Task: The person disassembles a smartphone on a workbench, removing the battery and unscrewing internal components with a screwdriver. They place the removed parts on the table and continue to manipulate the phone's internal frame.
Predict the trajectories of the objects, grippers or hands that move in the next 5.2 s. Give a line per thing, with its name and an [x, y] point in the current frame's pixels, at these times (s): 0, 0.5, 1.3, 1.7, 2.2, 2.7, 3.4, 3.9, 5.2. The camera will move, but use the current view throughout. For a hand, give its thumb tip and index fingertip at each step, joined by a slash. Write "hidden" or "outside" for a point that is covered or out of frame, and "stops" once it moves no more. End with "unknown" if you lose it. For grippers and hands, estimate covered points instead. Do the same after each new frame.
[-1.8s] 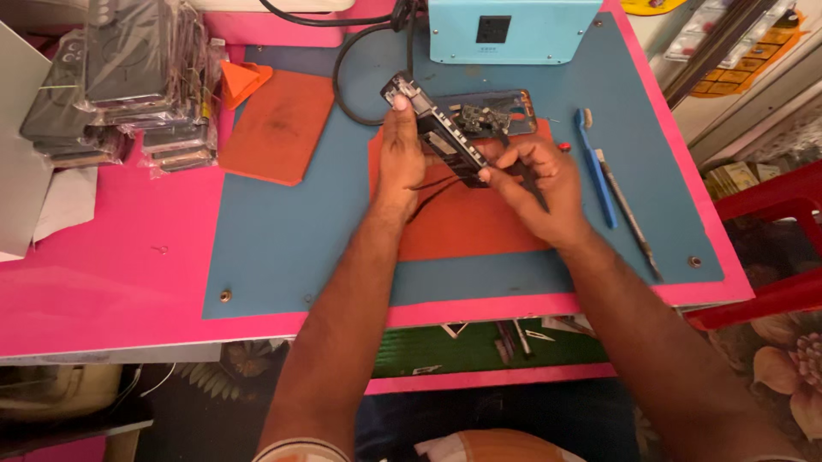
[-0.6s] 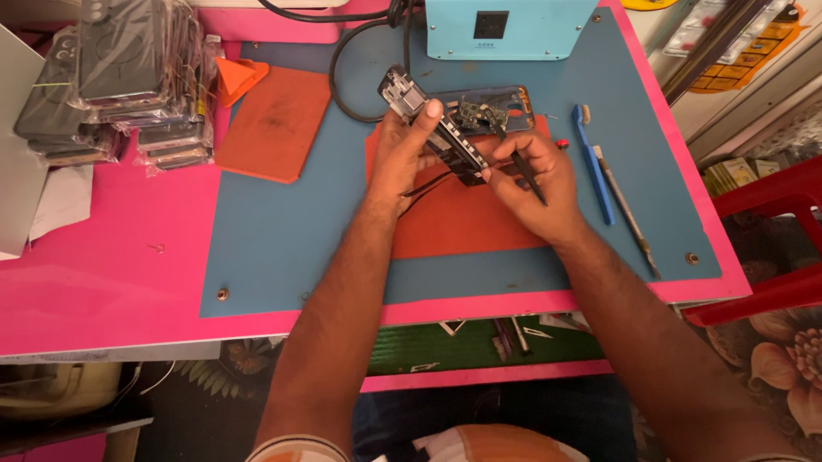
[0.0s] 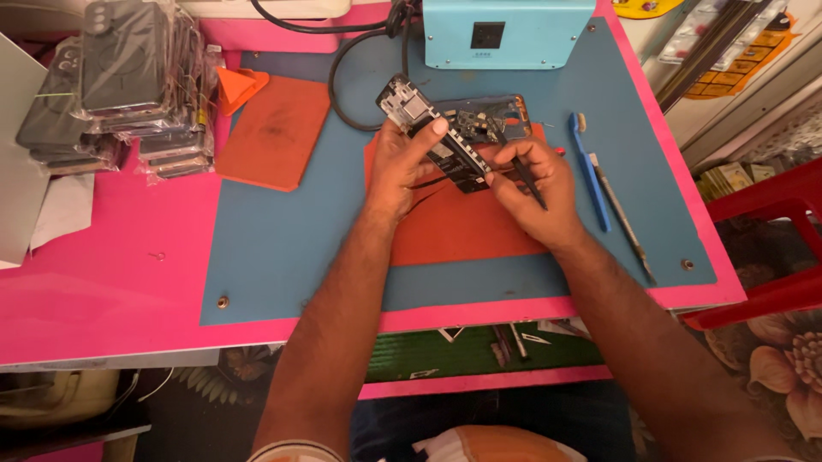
black tweezers: [527, 177] [527, 173] [532, 167] [529, 166] [536, 152] [538, 158] [529, 149] [513, 145] [522, 128]
left hand: [438, 123]/[427, 109] [397, 107]/[410, 103] [400, 107]/[412, 103] [402, 107]/[415, 105] [405, 109]/[422, 103] [415, 109]/[427, 102] [410, 101]/[420, 97] [409, 103]/[421, 99] [433, 115]/[430, 107]
right hand: [494, 178]/[500, 164] [498, 163]/[492, 149] [498, 162]/[495, 147] [497, 164]/[493, 153] [502, 160]/[492, 152] [501, 168]/[493, 163] [493, 148]/[492, 134] [481, 138]/[477, 126] [489, 137]/[483, 130]

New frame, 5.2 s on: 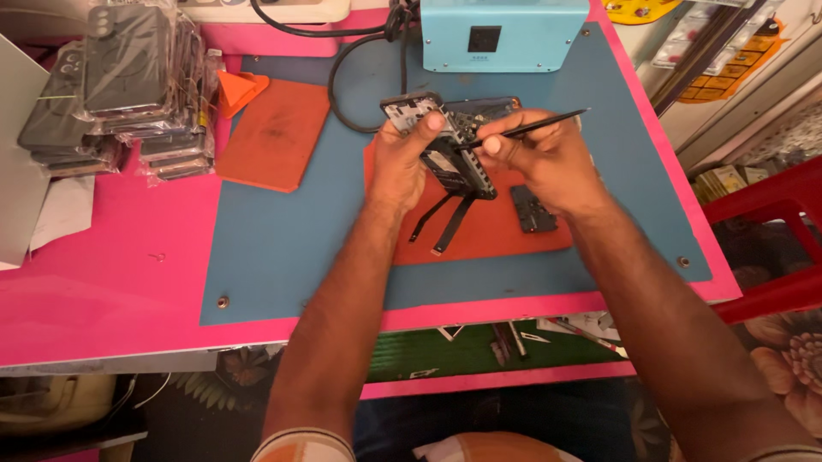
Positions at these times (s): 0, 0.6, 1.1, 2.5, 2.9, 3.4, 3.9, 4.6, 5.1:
smartphone inner frame: [439, 145] [438, 135] [436, 129] [445, 129] [452, 131] [454, 132] [454, 131] [457, 130] [447, 123]
black phone battery: [444, 162] [447, 153] [449, 148] [461, 145] [469, 145] [470, 147] [471, 146] [474, 147] [460, 143]
black tweezers: [524, 128] [592, 123] [625, 156] [627, 164] stops
left hand: [435, 116]/[432, 108] [426, 107]/[428, 99] [421, 104]/[427, 98] [444, 118]/[465, 102] [454, 125]/[464, 117] [455, 124]/[467, 124] [458, 125]/[467, 117] [460, 124]/[467, 115] [425, 116]/[455, 87]
right hand: [491, 138]/[484, 131] [571, 120]/[572, 111] [625, 169]/[643, 163] [431, 161]/[472, 121] [435, 163]/[484, 127] [433, 165]/[485, 132] [434, 161]/[490, 139] [435, 163]/[492, 138] [436, 172]/[473, 109]

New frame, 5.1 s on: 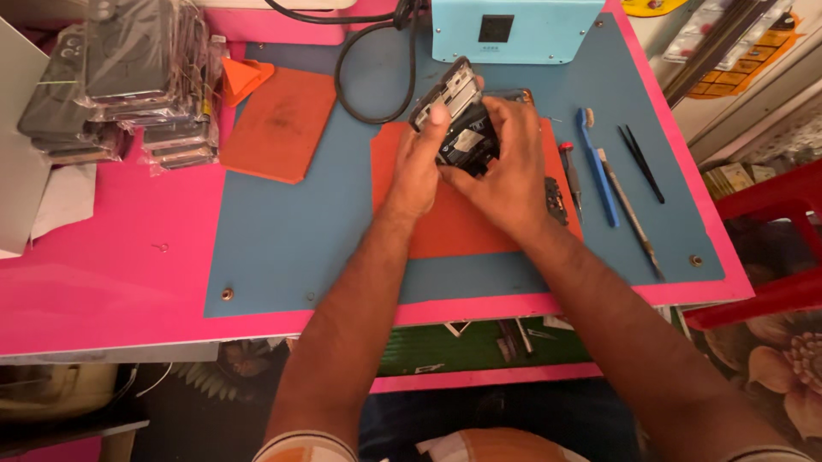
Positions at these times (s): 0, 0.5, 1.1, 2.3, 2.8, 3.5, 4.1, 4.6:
smartphone inner frame: [457, 118] [451, 125] [459, 131] [431, 128] [438, 120] stops
black phone battery: [470, 139] [460, 141] [467, 149] [467, 155] [482, 153] stops
left hand: [436, 110]/[466, 81] [407, 116]/[459, 83] [421, 134]/[472, 100] [412, 116]/[432, 85] [454, 126]/[440, 86] [446, 126]/[437, 84] stops
right hand: [445, 168]/[485, 104] [442, 182]/[473, 106] [443, 178]/[488, 130] [456, 178]/[475, 152] [464, 169]/[487, 159] [472, 162]/[490, 157] stops

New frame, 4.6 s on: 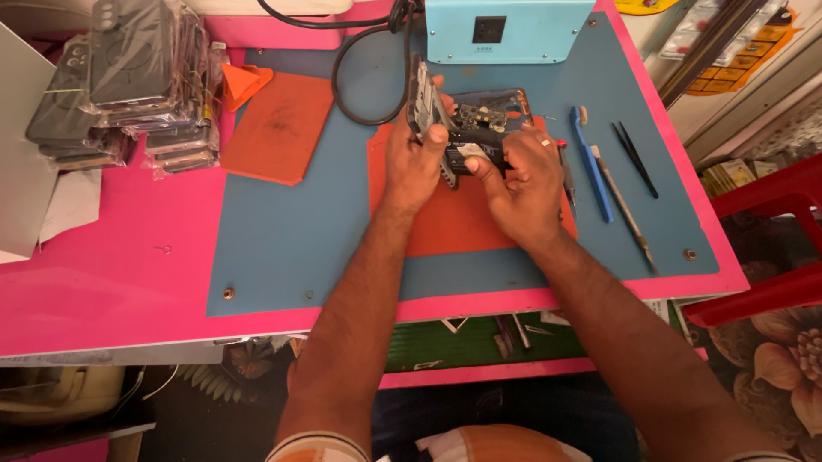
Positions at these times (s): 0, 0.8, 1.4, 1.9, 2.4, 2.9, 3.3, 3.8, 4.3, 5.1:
smartphone inner frame: [429, 121] [428, 119] [380, 111] [425, 143] [414, 176] [416, 195] [424, 202] stops
black phone battery: [477, 150] [472, 148] [545, 110] [534, 78] [509, 110] [503, 113] [499, 119] [489, 130] [495, 136] [476, 124]
left hand: [440, 131]/[434, 82] [440, 126]/[433, 81] [371, 104]/[379, 70] [389, 91]/[420, 104] [407, 133]/[399, 130] [400, 143]/[377, 139] [476, 122]/[464, 99] [477, 134]/[486, 124] [483, 145]/[492, 134] [454, 108]/[463, 112]
right hand: [467, 161]/[489, 160] [464, 157]/[482, 153] [531, 120]/[540, 112] [537, 81]/[524, 77] [519, 113]/[517, 110] [514, 118]/[511, 112] [509, 122]/[504, 115] [510, 125]/[502, 130] [518, 118]/[512, 125] [503, 136]/[498, 131]

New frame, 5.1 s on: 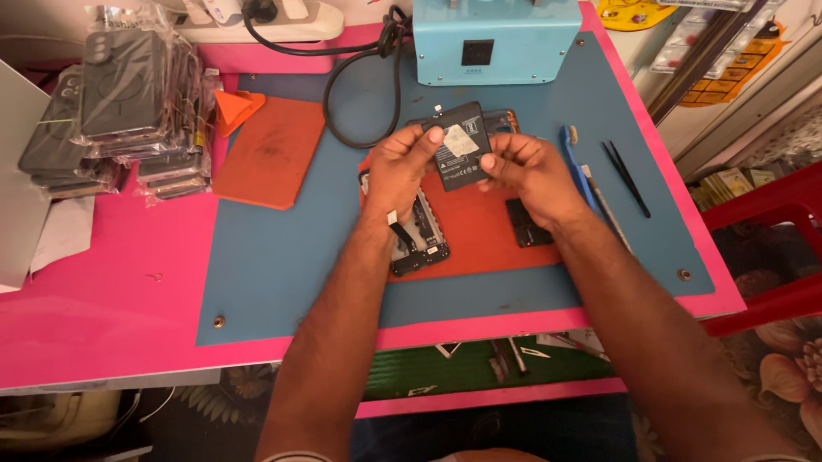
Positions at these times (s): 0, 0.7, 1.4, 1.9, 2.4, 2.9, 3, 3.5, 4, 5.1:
smartphone inner frame: [411, 227] [411, 227] [411, 227] [411, 227] [411, 227] [405, 224] [399, 222] stops
black phone battery: [460, 145] [463, 131] [464, 138] [472, 150] [507, 140] [461, 242] [456, 247] [455, 253] stops
left hand: [437, 131]/[446, 134] [438, 136]/[449, 134] [443, 137]/[451, 132] [455, 144]/[464, 142] [408, 120]/[400, 119] [421, 188]/[400, 145] [419, 190]/[398, 144] [373, 129]/[351, 115] [351, 132]/[345, 125] [458, 156]/[456, 133]
right hand: [486, 156]/[481, 151] [483, 158]/[484, 146] [492, 145]/[491, 128] [496, 138]/[489, 135] [523, 146]/[514, 129] [491, 248]/[466, 227] [481, 265]/[465, 234] [427, 219]/[433, 162] [472, 164]/[431, 149] [493, 154]/[447, 136]

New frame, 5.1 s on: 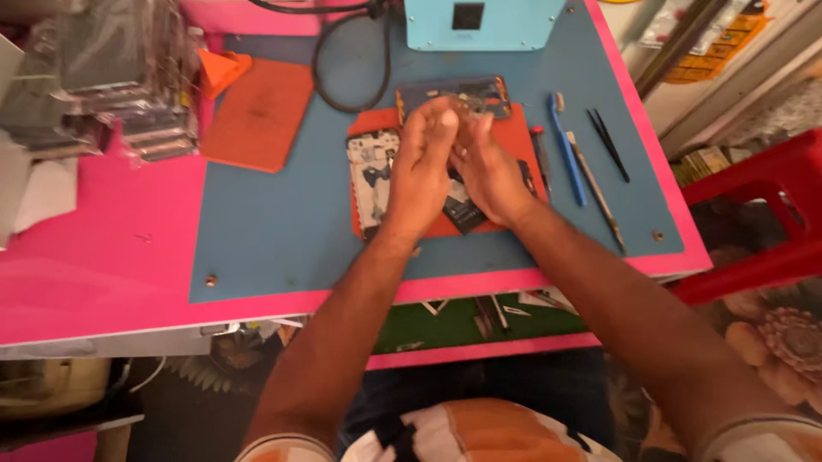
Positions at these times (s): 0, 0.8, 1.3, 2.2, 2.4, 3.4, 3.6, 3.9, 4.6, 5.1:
smartphone inner frame: [375, 184] [375, 184] [375, 184] [375, 184] [375, 184] [407, 206] [410, 199] [414, 200] [423, 199] [426, 198]
black phone battery: [464, 203] [459, 209] [434, 100] [459, 110] [458, 103] stops
red-capped screwdriver: [541, 159] [541, 159] [541, 159] [541, 159] [541, 159] [541, 159] [541, 159] [542, 169] [567, 98] [486, 121]
left hand: [449, 125]/[448, 104] [472, 249]/[451, 198] [421, 88]/[420, 83] [453, 90]/[442, 88] [424, 79]/[409, 78] [385, 224]/[413, 192] [397, 227]/[412, 183] [417, 227]/[417, 181] [441, 226]/[440, 170] [451, 233]/[438, 171]
right hand: [484, 124]/[439, 109] [580, 121]/[580, 106] [636, 132]/[637, 124] [622, 138]/[627, 126] [621, 139]/[628, 128] [645, 138]/[648, 129] [595, 153]/[600, 145] [550, 171]/[552, 154] [560, 110]/[556, 95] [480, 134]/[508, 84]

